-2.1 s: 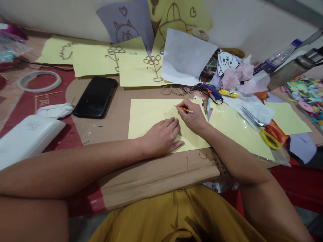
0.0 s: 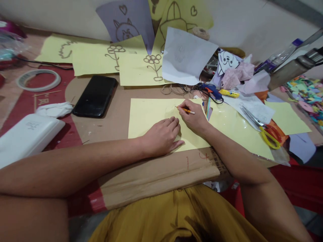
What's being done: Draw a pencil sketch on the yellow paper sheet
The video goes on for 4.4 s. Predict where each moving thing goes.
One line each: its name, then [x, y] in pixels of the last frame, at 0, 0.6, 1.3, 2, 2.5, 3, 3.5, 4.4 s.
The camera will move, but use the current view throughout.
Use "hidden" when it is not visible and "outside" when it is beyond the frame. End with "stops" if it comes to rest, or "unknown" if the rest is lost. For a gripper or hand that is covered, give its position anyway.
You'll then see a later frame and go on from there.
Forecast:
short orange pencil: [185, 110] [185, 111] [192, 109] [189, 110] [192, 108] [186, 112] stops

